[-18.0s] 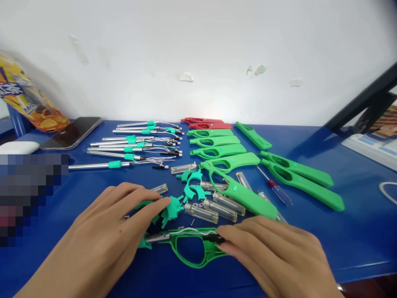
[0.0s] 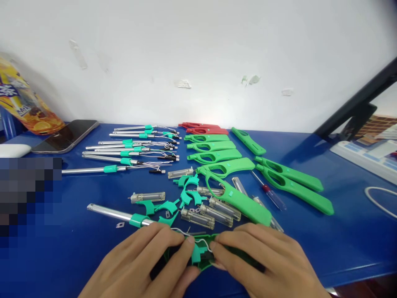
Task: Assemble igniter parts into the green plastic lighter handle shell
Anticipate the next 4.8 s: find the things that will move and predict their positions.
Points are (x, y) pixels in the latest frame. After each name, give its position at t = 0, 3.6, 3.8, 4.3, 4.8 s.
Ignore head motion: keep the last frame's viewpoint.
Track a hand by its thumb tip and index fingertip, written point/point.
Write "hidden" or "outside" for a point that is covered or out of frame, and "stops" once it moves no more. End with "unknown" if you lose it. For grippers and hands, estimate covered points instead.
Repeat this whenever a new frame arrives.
metal igniter tube with teal collar and wires: (135, 220) hidden hidden hidden (122, 271)
right hand: (227, 243)/(212, 251) (213, 261)/(209, 253) unknown

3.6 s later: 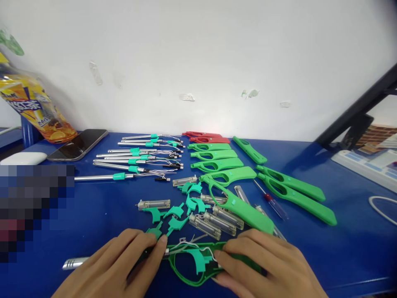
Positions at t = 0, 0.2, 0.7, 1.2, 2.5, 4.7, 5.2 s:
open green lighter handle shell: (208, 261) (209, 260) (213, 258) (217, 255) stops
clear plastic gas reservoir: (228, 218) (228, 218) (228, 218) hidden (213, 186) (194, 203) (196, 198)

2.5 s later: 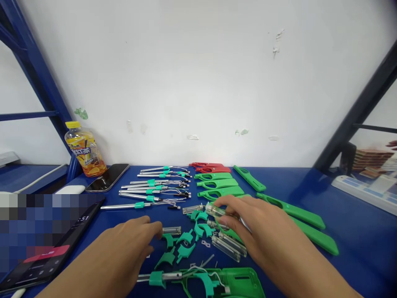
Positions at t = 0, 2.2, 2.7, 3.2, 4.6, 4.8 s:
clear plastic gas reservoir: (220, 214) (201, 230) (201, 225) hidden (217, 258) (217, 259)
right hand: (222, 214)/(214, 211) (202, 245)/(204, 246) (211, 235)/(211, 242) unknown

